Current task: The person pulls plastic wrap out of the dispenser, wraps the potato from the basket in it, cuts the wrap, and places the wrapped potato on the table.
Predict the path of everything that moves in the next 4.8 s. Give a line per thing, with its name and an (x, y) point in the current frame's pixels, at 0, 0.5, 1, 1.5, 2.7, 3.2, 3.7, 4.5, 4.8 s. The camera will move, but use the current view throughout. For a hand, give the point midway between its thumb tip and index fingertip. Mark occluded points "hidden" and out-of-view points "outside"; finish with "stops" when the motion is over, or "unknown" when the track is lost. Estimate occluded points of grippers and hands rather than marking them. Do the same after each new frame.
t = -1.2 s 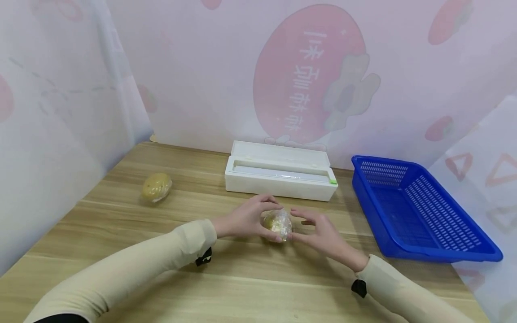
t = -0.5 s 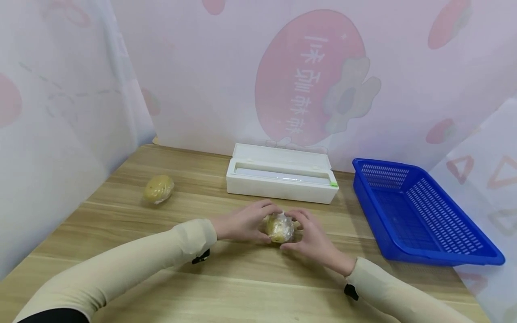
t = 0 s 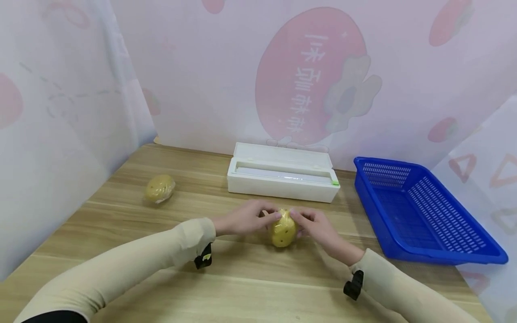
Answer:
plastic-wrapped yellow potato: (283, 230) (282, 229) (281, 227) (279, 225) (279, 226) (279, 225) (278, 226) (205, 192) (197, 189)
left hand: (273, 215) (274, 212) (274, 221) (268, 231) (267, 229) (269, 229) (269, 223) (198, 192) (190, 189)
right hand: (279, 214) (279, 212) (275, 224) (271, 227) (268, 226) (270, 226) (282, 219) (289, 221) (288, 219)

